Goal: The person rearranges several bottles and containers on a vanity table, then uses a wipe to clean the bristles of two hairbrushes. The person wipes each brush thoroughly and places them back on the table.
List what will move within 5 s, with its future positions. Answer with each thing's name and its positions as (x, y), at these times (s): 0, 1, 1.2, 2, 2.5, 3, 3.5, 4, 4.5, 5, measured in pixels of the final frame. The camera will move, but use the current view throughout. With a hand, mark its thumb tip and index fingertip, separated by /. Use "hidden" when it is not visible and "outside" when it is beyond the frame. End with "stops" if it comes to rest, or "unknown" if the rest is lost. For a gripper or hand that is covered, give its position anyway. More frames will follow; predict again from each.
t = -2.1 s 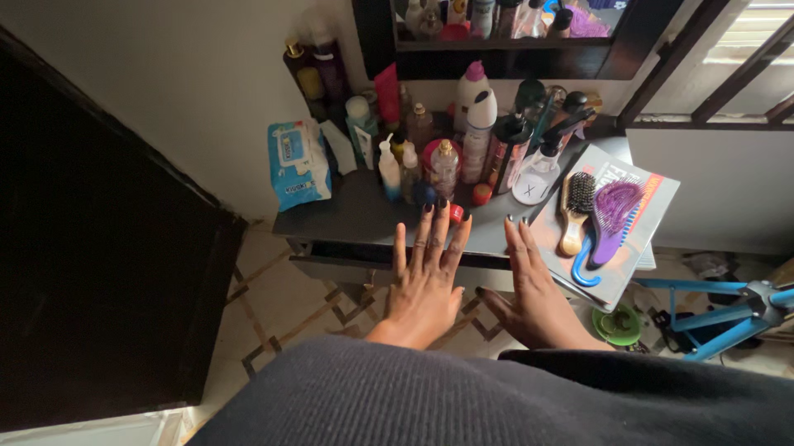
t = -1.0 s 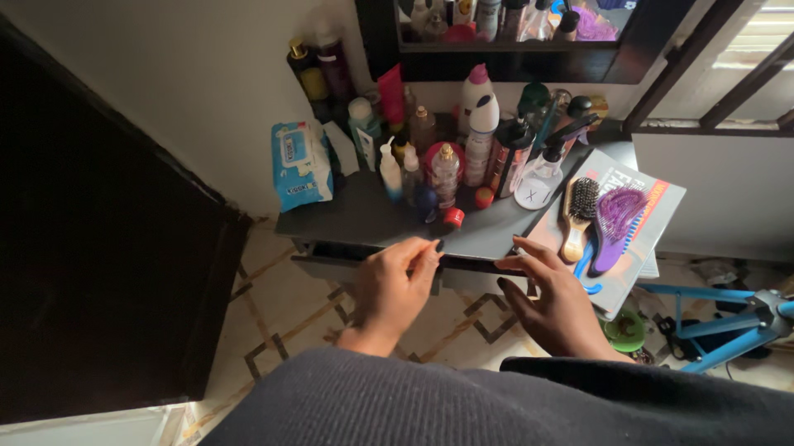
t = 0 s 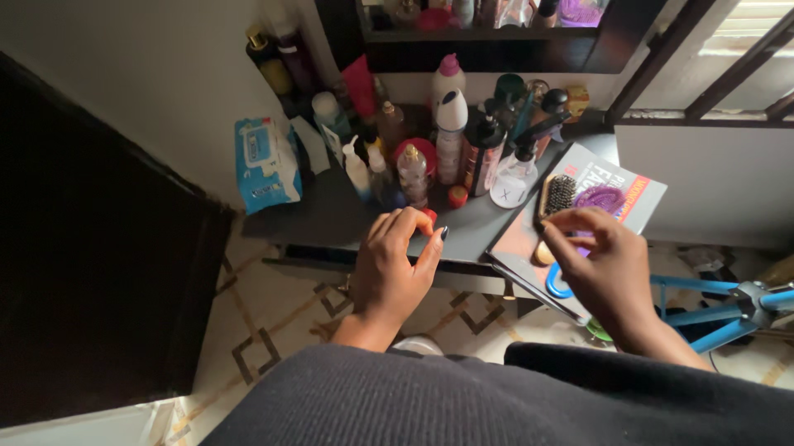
copper bottle with black cap: (546, 114) (528, 101) (532, 91) (586, 74) (581, 30) stops
square glass perfume bottle: (535, 97) (535, 97) (535, 97) (535, 97) (535, 97) (532, 98) (552, 103) stops
left hand: (438, 234)/(423, 233) (389, 104)/(397, 88) (401, 103)/(410, 89) (406, 99)/(415, 88) (396, 101)/(405, 92) (390, 100)/(398, 90) (381, 93)/(387, 81) (355, 96)/(360, 82) (331, 96)/(334, 81) (338, 86)/(343, 74)
right hand: (547, 230)/(549, 225) (533, 103)/(546, 82) (535, 92)/(545, 75) (593, 73)/(614, 69) (580, 57)/(588, 34) (528, 101)/(538, 72) (549, 62)/(561, 55) (494, 89)/(490, 58) (496, 60)/(504, 41) (473, 108)/(460, 99)

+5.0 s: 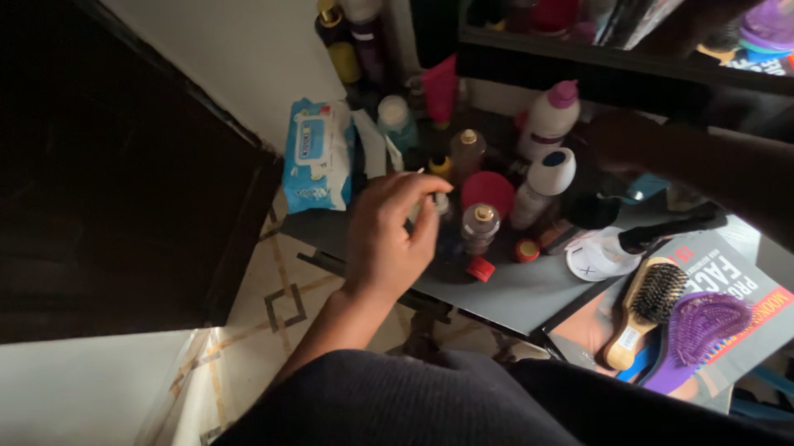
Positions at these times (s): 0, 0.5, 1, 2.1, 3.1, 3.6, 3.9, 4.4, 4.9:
bottle with dark green cap: (677, 156) (698, 156) (723, 156) stops
clear trigger spray bottle marked X: (603, 254) (603, 254) (603, 254) (603, 254) (601, 257) (616, 251) (628, 249) (628, 237) (646, 217)
white lotion bottle with pink cap: (548, 121) (548, 121) (548, 121) (548, 121) (548, 121) (548, 121) (571, 127) (606, 148) (660, 155)
small dark brown bottle: (502, 161) (502, 161) hidden (502, 115) (506, 104) stops
left hand: (431, 194)/(442, 184) (441, 191)/(450, 179) (523, 131)/(535, 124) (489, 137)/(511, 110) (505, 190)/(525, 131) (512, 189)/(572, 154) (581, 130)/(562, 123) (629, 151)/(602, 137) (693, 156)/(682, 145)
right hand: (593, 167)/(578, 146) (610, 145)/(596, 128) outside (776, 326)/(758, 303) (610, 267)/(636, 243) (633, 267)/(660, 238) (645, 265)/(680, 238) (642, 250)/(682, 226) (670, 225)/(706, 196)

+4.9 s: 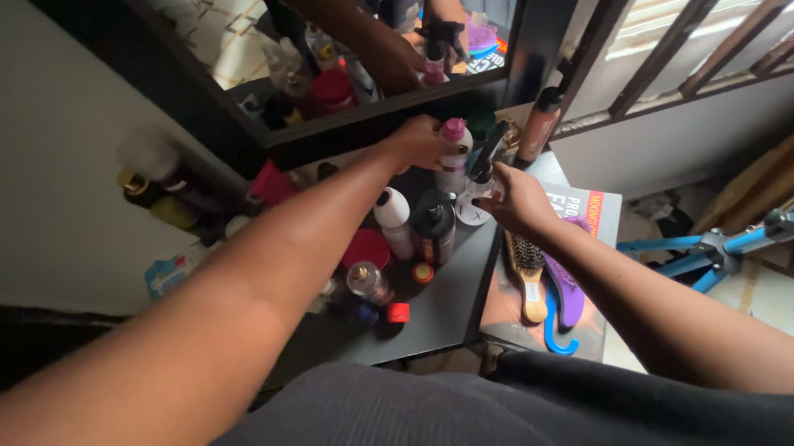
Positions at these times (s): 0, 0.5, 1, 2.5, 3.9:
white deodorant spray can: (395, 222) (395, 222) (389, 204) (374, 166) (383, 162)
dark pump bottle with pink label: (434, 227) (434, 227) (427, 228) (411, 157) (418, 164)
left hand: (462, 149)/(455, 144) (403, 144)/(411, 126) (385, 216)/(375, 174) (372, 165)/(355, 141) (332, 181)/(324, 166)
right hand: (479, 202)/(485, 171) (496, 206)/(514, 166) (416, 255)/(420, 209) (404, 194)/(418, 194) (420, 280)/(420, 259)

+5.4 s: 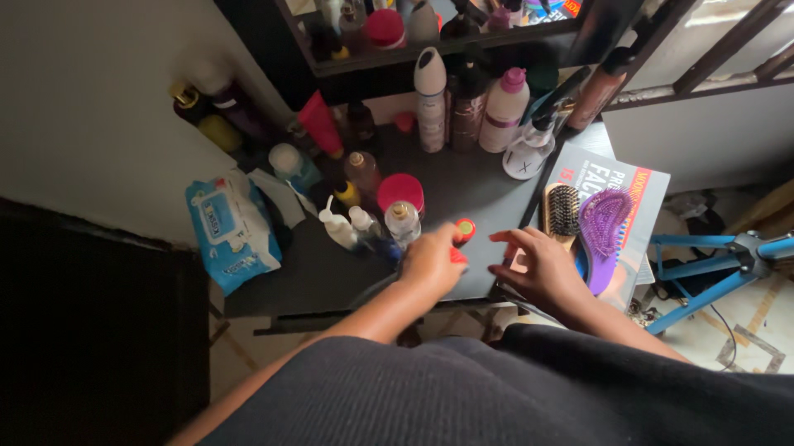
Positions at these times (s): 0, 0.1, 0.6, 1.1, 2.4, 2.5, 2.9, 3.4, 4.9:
small red container: (457, 256) (477, 260) (484, 244) (515, 190) (507, 200) (506, 204) (508, 206) (494, 234) hidden
left hand: (459, 264)/(456, 242) (476, 255)/(461, 238) (476, 236)/(479, 243) (504, 195)/(510, 182) (496, 180)/(494, 180) (497, 180)/(499, 181) (490, 184)/(496, 192) (469, 246)/(471, 259) (397, 297)/(375, 283)
right hand: (491, 270)/(493, 239) (487, 284)/(484, 239) (482, 266)/(493, 241) (536, 198)/(515, 194) (527, 202)/(525, 224) (524, 191)/(512, 239) (520, 211)/(523, 185) (495, 250)/(502, 222) (459, 175)/(449, 153)

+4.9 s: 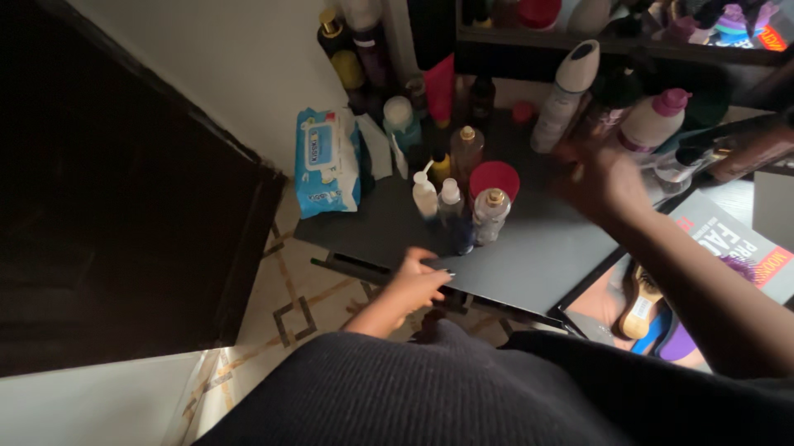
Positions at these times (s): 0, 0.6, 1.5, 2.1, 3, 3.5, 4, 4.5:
round tub with pink lid: (494, 181) (494, 181) (494, 181) (494, 181) (517, 161) (512, 141) (504, 135) (499, 134)
small dark bottle with yellow cap: (440, 167) (440, 167) (440, 167) (455, 147) (477, 116) stops
white tube with blue markings: (399, 157) (399, 157) (399, 157) (396, 141) hidden hidden (405, 152) (405, 152)
left hand: (447, 275)/(430, 254) (428, 239)/(421, 236) (423, 191)/(429, 171) (449, 163)/(459, 148) (506, 130)/(504, 154) (520, 107)/(525, 130) (484, 83)/(486, 89) (502, 92)/(495, 99)
right hand: (561, 180)/(559, 155) (512, 115)/(517, 108) (546, 185)/(531, 167) (536, 195)/(538, 170) (530, 189)/(547, 162) (517, 164)/(527, 145) (499, 158)/(516, 136) (505, 152)/(527, 129)

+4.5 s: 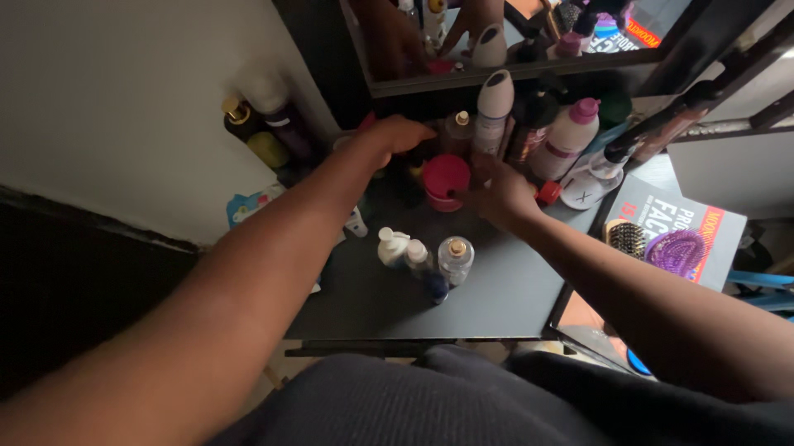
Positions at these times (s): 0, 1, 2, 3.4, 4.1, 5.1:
small white pump bottle: (393, 248) (393, 248) (393, 248) (387, 181) stops
small clear spray bottle with white top: (417, 259) (417, 259) (417, 259) (412, 179) stops
clear mist bottle with gold nozzle: (455, 260) (455, 260) (457, 262) (443, 202) stops
dark blue roll-on bottle: (435, 287) (435, 287) (440, 288) (414, 213) stops
left hand: (434, 136)/(428, 142) (400, 167)/(395, 165) (358, 261)/(371, 215) (398, 242)/(395, 227) (385, 240)/(394, 232) (426, 273)/(439, 267)
right hand: (456, 197)/(469, 167) (487, 219)/(478, 218) (446, 306)/(467, 241) (418, 227)/(434, 224) (491, 265)/(501, 251) (514, 305)/(510, 285)

